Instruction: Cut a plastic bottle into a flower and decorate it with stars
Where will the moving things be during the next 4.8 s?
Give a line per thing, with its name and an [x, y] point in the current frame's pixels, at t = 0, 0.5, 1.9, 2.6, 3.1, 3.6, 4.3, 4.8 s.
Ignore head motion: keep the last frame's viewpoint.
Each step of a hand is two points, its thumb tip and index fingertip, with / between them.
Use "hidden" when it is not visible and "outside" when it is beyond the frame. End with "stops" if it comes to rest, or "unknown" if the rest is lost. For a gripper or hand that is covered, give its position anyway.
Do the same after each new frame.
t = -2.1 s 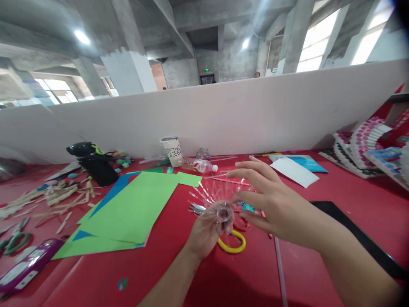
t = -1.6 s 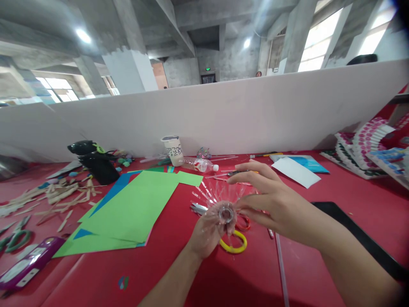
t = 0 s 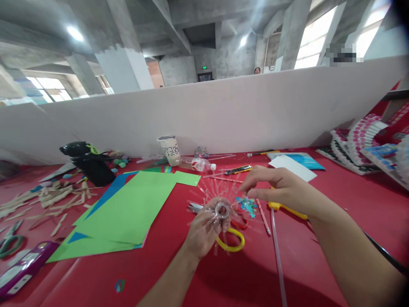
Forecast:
clear plastic bottle flower: [222, 210] [223, 211] [225, 212] [226, 212] [227, 213] [218, 205] [190, 179] [186, 180]
scissors with yellow and red handles: [226, 231] [226, 231] [226, 231] [226, 231] [226, 231] [226, 231] [213, 222] [197, 225]
left hand: [220, 214]/[227, 206] [221, 215]/[226, 205] [221, 216]/[227, 205] [219, 216]/[225, 206] [220, 215]/[225, 206] [220, 215]/[223, 203] [209, 198]/[204, 189] [209, 199]/[205, 190]
right hand: [247, 193]/[243, 195] [247, 206]/[238, 208] [244, 205]/[243, 207] [253, 196]/[251, 196] [243, 210]/[246, 211] [253, 186]/[253, 191] [225, 233]/[224, 223] [197, 215]/[197, 207]

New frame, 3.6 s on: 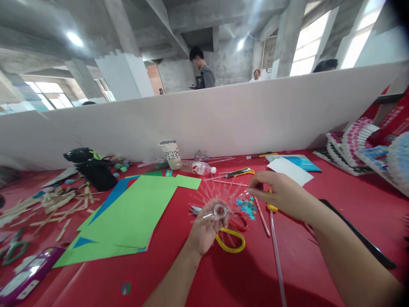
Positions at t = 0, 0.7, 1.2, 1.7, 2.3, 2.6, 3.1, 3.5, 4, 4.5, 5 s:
clear plastic bottle flower: [220, 211] [200, 194] [199, 196] [226, 209] [227, 220] stops
scissors with yellow and red handles: [226, 231] [215, 226] [202, 230] [197, 205] stops
yellow hot glue gun with glue stick: [273, 206] [273, 206] [273, 206] [273, 206] [273, 206] [273, 206] [273, 206] [278, 197] [288, 183] [255, 203] [242, 206]
left hand: [221, 218]/[224, 206] [210, 201]/[205, 193] [210, 202]/[206, 194] [230, 219]/[226, 204] [208, 232]/[211, 198] [213, 212]/[208, 198] [198, 207]/[193, 199] [198, 212]/[193, 206] [236, 222]/[238, 213] [260, 236]/[261, 231] [251, 237]/[256, 236]
right hand: [251, 190]/[252, 195] [226, 235]/[225, 225] [198, 219]/[198, 211] [230, 209]/[227, 203] [231, 222]/[228, 217] [254, 211]/[253, 206] [257, 215]/[257, 208] unknown

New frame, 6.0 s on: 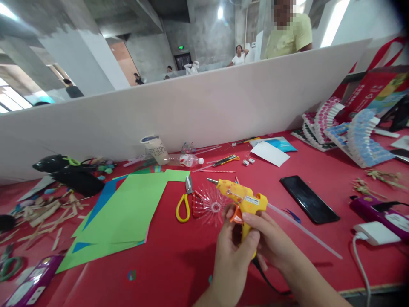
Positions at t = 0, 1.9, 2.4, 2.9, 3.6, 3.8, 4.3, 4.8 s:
yellow hot glue gun with glue stick: [245, 200] hidden [258, 173] [257, 173] [256, 175] [254, 180] [246, 185] [231, 203]
small blue star: hidden hidden hidden hidden [244, 219] [252, 231] [195, 213] [180, 207]
left hand: [260, 228]/[249, 206] [244, 213]/[241, 200] [237, 202]/[240, 195] [237, 197]/[240, 198] [243, 219]/[241, 221] [249, 233]/[249, 234] [193, 212]/[192, 214] [179, 207]/[178, 209]

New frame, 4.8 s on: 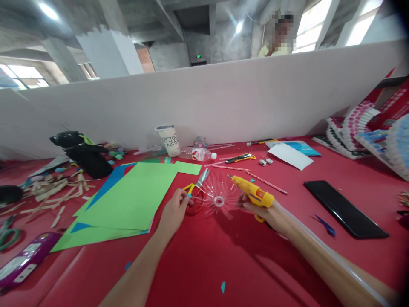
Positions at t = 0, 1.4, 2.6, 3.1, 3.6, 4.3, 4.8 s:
yellow hot glue gun with glue stick: [254, 194] hidden [265, 216] [265, 217] [265, 216] [266, 212] [235, 242]
small blue star: [190, 196] [239, 215] [215, 195] [215, 195] [216, 196] [208, 191] [214, 194]
left hand: [189, 196]/[188, 199] [233, 218]/[234, 224] [212, 197]/[212, 201] [213, 199]/[213, 203] [212, 201]/[214, 204] [204, 197]/[205, 196] [211, 195]/[210, 197]

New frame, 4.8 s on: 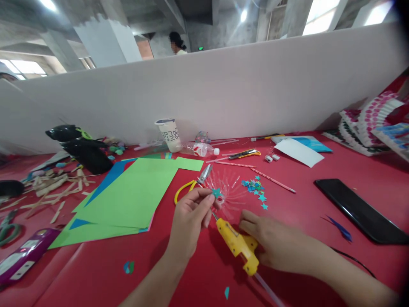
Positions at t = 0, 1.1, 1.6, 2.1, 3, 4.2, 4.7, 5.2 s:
clear plastic bottle flower: [223, 197] [223, 197] [217, 194] [218, 193] [217, 189] stops
small blue star: [217, 194] [243, 185] [232, 199] [224, 195] [222, 202] stops
left hand: [213, 195]/[212, 197] [213, 195]/[215, 197] [209, 210]/[219, 205] [216, 201]/[218, 197] [213, 205]/[221, 200] [214, 205]/[220, 200] [214, 205]/[222, 200] [217, 207]/[221, 194]
right hand: [262, 250]/[244, 246] [248, 186]/[249, 192] [237, 194]/[239, 198] [231, 191]/[231, 196] [229, 199]/[225, 203] [228, 198]/[224, 202] [228, 202]/[222, 202] [230, 202]/[227, 203]

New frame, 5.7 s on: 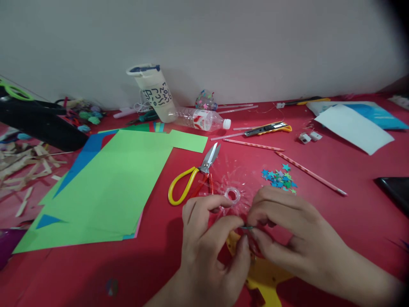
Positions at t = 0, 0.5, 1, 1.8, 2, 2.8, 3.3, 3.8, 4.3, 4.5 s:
clear plastic bottle flower: [232, 195] [233, 196] [237, 199] [238, 202] [239, 204] [237, 205] [236, 204] [235, 207] [237, 207] [239, 207]
small blue star: [247, 228] [241, 223] [229, 200] [236, 204] [236, 205] [235, 206] [237, 211] [237, 216] stops
left hand: [234, 233]/[246, 224] [227, 224]/[238, 221] [223, 210]/[226, 197] [221, 213]/[222, 215] [225, 213]/[227, 207] [228, 213]/[228, 199] [228, 214]/[233, 212] [226, 217]/[233, 219] stops
right hand: [257, 226]/[255, 236] [261, 217]/[244, 208] [261, 214]/[249, 215] [268, 203]/[265, 209] [269, 207]/[258, 206] [262, 207]/[250, 204] [247, 196]/[241, 197] [258, 210]/[241, 207] [253, 212]/[237, 205] [250, 218]/[238, 206]

